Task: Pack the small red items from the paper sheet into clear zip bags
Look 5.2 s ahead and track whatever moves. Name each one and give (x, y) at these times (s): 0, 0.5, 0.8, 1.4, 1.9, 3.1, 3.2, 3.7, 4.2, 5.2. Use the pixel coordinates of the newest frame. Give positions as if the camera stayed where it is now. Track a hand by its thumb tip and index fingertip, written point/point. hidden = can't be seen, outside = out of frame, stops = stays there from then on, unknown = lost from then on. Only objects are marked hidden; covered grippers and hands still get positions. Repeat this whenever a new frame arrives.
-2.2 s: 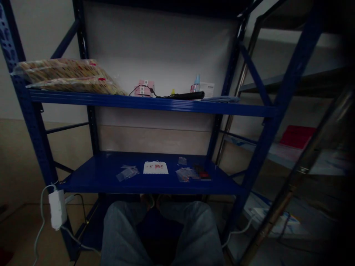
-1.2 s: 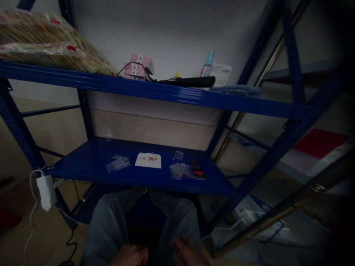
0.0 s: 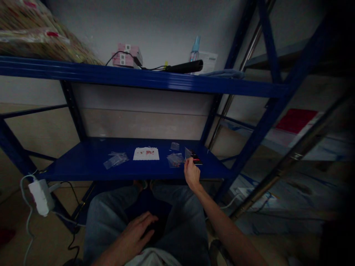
small clear zip bag: (189, 155) (153, 191) (154, 207) (154, 201) (152, 203) (153, 206) (152, 208) (152, 220) stops
left hand: (153, 231)/(160, 222) (152, 194)/(159, 196) (155, 201)/(156, 211) (153, 200)/(153, 203) (152, 200)/(154, 201) (155, 203)/(154, 206) (155, 204)/(153, 208) (156, 218)/(152, 219) (155, 215)/(152, 214) (152, 216)/(151, 216)
right hand: (187, 161)/(188, 162) (154, 204)/(151, 200) (159, 194)/(159, 196) (154, 200)/(155, 201) (151, 203)/(152, 202) (153, 201)/(153, 203) (152, 203)/(152, 205) (149, 214)/(152, 215) (151, 212)/(152, 213) (150, 217)/(152, 216)

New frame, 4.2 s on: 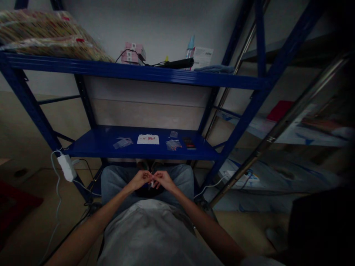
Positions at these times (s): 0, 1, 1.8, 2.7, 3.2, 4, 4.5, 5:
small clear zip bag: (153, 181) (152, 183) (153, 177) (155, 169) (151, 167) (151, 169) (145, 146) (126, 135)
left hand: (155, 177)/(153, 178) (153, 180)/(152, 180) (150, 176)/(149, 176) (151, 170)/(149, 170) (149, 167)/(149, 164) (150, 169)/(152, 170) (144, 146)/(145, 147) (124, 132)/(125, 134)
right hand: (152, 175)/(153, 178) (151, 180)/(152, 180) (154, 174)/(155, 172) (163, 162)/(157, 166) (158, 167)/(152, 168) (159, 166)/(154, 171) (155, 140)/(152, 148) (157, 127)/(156, 130)

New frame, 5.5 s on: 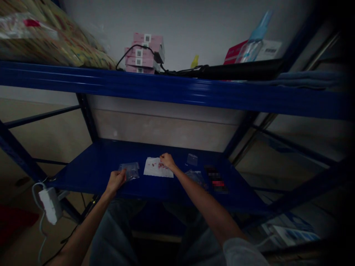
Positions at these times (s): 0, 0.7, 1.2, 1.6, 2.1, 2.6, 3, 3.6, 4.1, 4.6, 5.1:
small clear zip bag: hidden hidden (193, 182) (161, 263) (160, 257) outside outside outside (158, 265) outside (158, 257)
left hand: (128, 168)/(126, 180) (155, 182)/(153, 193) (163, 206)/(159, 219) (158, 252)/(160, 254) (161, 263)/(160, 261) outside outside outside outside/(158, 263) outside (153, 264)/(153, 264)
right hand: (161, 158)/(160, 161) (185, 168)/(183, 166) (200, 176)/(197, 176) (169, 243)/(165, 249) (160, 243)/(159, 247) (160, 262)/(158, 264) outside outside (159, 264)/outside outside (166, 255)/(167, 265)

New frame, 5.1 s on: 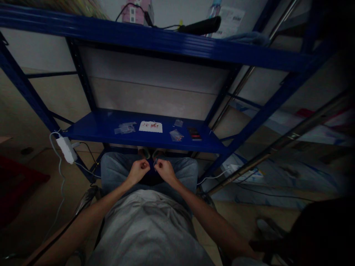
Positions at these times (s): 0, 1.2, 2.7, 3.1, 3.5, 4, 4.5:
small clear zip bag: (152, 165) (148, 158) (141, 137) (131, 124) stops
left hand: (149, 167)/(148, 167) (148, 160)/(148, 156) (138, 136)/(140, 138) (132, 123)/(131, 124) (131, 123)/(126, 119) (154, 130)/(158, 124) (158, 133)/(160, 126)
right hand: (157, 165)/(158, 169) (153, 154)/(148, 157) (153, 141)/(151, 146) unknown

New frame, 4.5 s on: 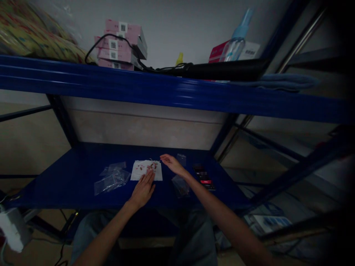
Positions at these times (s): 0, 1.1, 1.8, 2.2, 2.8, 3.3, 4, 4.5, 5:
small clear zip bag: hidden outside outside outside outside outside (147, 261) outside outside
left hand: (154, 185)/(156, 173) outside outside outside outside outside outside/(141, 249) outside outside/(138, 258)
right hand: (162, 161)/(161, 158) outside outside outside outside outside (159, 265)/(153, 258) outside/(151, 264) (160, 261)/(155, 258)

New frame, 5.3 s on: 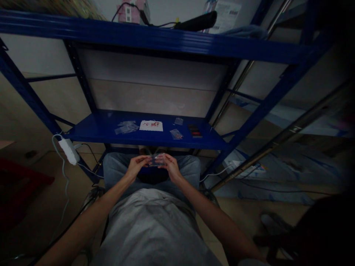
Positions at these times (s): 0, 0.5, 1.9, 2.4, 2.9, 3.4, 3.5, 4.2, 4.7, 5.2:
small clear zip bag: (157, 160) (157, 161) (153, 160) (153, 159) (152, 161) (154, 160) (153, 160) (133, 124) (131, 123) (131, 121)
bunch of small red items: (160, 159) (160, 162) (153, 167) (153, 168) (152, 169) (156, 158) (157, 155) (162, 140) (158, 119) (153, 119)
left hand: (150, 159)/(151, 156) (154, 163)/(154, 161) (148, 158)/(151, 160) (150, 159)/(150, 160) (149, 159)/(148, 161) (152, 164)/(152, 166) (152, 163)/(151, 166) (136, 127)/(133, 126) (129, 121)/(121, 118) (150, 129)/(155, 124)
right hand: (163, 156)/(160, 156) (167, 153)/(160, 156) (159, 161)/(155, 161) (160, 159)/(156, 164) (160, 160)/(155, 164) (160, 161)/(156, 163) (159, 160)/(156, 163) (164, 132)/(164, 137) (160, 113)/(160, 114) (152, 111)/(150, 116)

